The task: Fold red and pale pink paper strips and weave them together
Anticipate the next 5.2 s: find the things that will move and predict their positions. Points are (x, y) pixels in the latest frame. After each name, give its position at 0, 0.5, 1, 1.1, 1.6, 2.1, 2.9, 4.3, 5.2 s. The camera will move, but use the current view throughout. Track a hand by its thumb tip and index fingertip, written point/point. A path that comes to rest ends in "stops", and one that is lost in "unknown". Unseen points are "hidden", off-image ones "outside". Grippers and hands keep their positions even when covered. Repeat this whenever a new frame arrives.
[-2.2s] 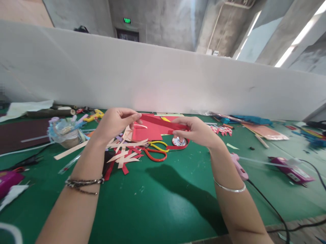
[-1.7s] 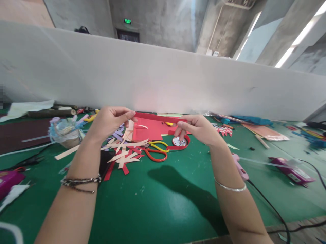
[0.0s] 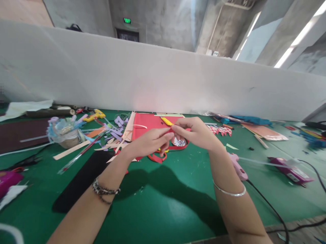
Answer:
left hand: (166, 135)/(165, 142) (163, 125)/(162, 146) (172, 136)/(160, 145) (170, 131)/(162, 144) (172, 136)/(162, 147) (171, 137)/(156, 147) (171, 136)/(158, 143) (159, 135)/(159, 144) (152, 128)/(149, 133)
right hand: (163, 128)/(168, 139) (173, 117)/(176, 128) (171, 119)/(175, 130) (172, 118)/(175, 129) (174, 115)/(177, 127) (175, 115)/(177, 126) (178, 114)/(180, 125) (175, 121)/(173, 113) (166, 127)/(166, 133)

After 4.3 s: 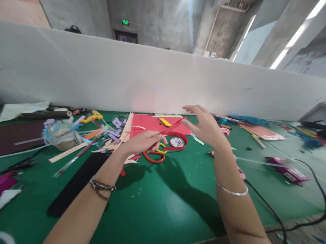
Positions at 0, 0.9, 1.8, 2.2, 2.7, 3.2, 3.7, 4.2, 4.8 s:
folded red paper strip: (162, 134) (161, 128) (159, 117) (150, 118) (139, 185) (154, 191) (157, 189) (141, 187) (143, 167)
red paper strip: (185, 140) (185, 140) (185, 140) (185, 140) (185, 140) (185, 140) (185, 140) (183, 139) (194, 188)
left hand: (155, 136)/(156, 145) (148, 129)/(145, 134) (124, 117)/(125, 124) unknown
right hand: (172, 122)/(170, 114) (162, 128)/(163, 134) (175, 117)/(176, 125) (170, 121)/(174, 133) (129, 185)/(138, 189) (155, 185)/(163, 194) (147, 186)/(154, 195) (166, 154)/(161, 146) (159, 179)/(159, 185)

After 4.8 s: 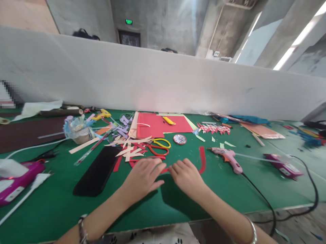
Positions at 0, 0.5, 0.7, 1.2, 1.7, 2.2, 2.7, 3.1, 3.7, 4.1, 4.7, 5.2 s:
red paper strip: (194, 171) (182, 180) (183, 178) (178, 173) (170, 171) (169, 173) (173, 174) (179, 176) (182, 175) (181, 175) (171, 175) (166, 176)
left hand: (153, 178)/(154, 165) (148, 188)/(145, 194) (148, 187)/(145, 192) (146, 182)/(142, 188) (146, 181)/(140, 188) (142, 182)/(139, 187) (154, 201)/(157, 188) (169, 222)/(161, 186) (171, 223)/(164, 184) (168, 216)/(161, 184) (152, 183)/(149, 189) (151, 182)/(144, 191)
right hand: (164, 168)/(164, 172) (158, 190)/(156, 191) (156, 191)/(155, 190) (156, 182)/(159, 185) (156, 180)/(160, 184) (157, 179)/(161, 184) (158, 181)/(162, 184) (177, 180)/(177, 185) (181, 179)/(181, 182) (178, 183)/(175, 185) (164, 185)/(165, 189) (163, 185)/(166, 187)

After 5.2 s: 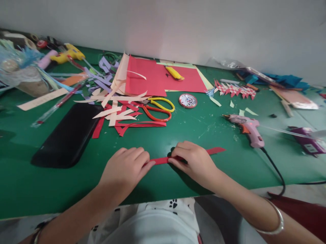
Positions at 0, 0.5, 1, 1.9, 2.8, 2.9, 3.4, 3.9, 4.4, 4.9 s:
red paper strip: (170, 159) (167, 159) (165, 160) stops
left hand: (144, 159)/(134, 167) (133, 159)/(126, 169) (110, 165)/(104, 173) (143, 188)/(146, 164) (156, 197)/(155, 162) (155, 197)/(155, 162) (156, 196)/(155, 162) (154, 196)/(153, 162) (154, 194)/(154, 161) (155, 193)/(154, 162)
right hand: (160, 160)/(164, 162) (159, 158)/(165, 160) (159, 158)/(164, 160) (156, 158)/(162, 161) (184, 156)/(187, 161) (186, 157)/(188, 161) (192, 154)/(199, 159) (195, 154)/(202, 158) (201, 152)/(206, 156) (207, 152)/(208, 154)

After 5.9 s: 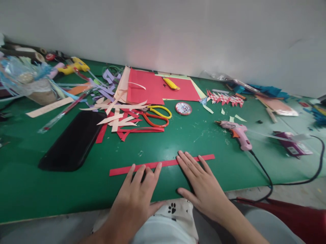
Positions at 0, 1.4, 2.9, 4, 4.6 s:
red paper strip: (164, 164) (166, 165) (164, 164) (132, 157) (139, 170)
left hand: (154, 195)/(151, 167) (121, 201)/(119, 175) (141, 165)/(134, 172) (99, 160)/(94, 171) (133, 168)/(136, 166)
right hand: (169, 188)/(167, 158) (151, 203)/(153, 164) (152, 163)/(150, 167) (201, 149)/(201, 155) (158, 167)/(157, 171)

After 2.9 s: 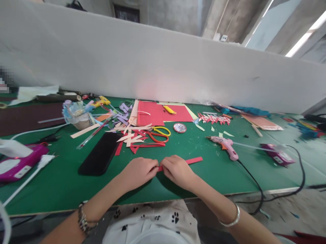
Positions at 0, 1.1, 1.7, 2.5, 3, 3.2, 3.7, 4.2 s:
red paper strip: (164, 167) (142, 159) (147, 168) (144, 164) (147, 170) (151, 167) (161, 165) (140, 168)
left hand: (148, 167)/(142, 173) (123, 159)/(118, 169) (143, 165)/(145, 166) (124, 159)/(121, 166) (132, 158)/(133, 152) (151, 165)/(145, 171) (154, 162)/(147, 170) (134, 164)/(128, 172)
right hand: (155, 166)/(154, 170) (190, 155)/(191, 160) (159, 166)/(159, 170) (170, 162)/(174, 169) (169, 163)/(172, 168) (164, 162)/(165, 167) (164, 163)/(164, 166) (184, 155)/(185, 159)

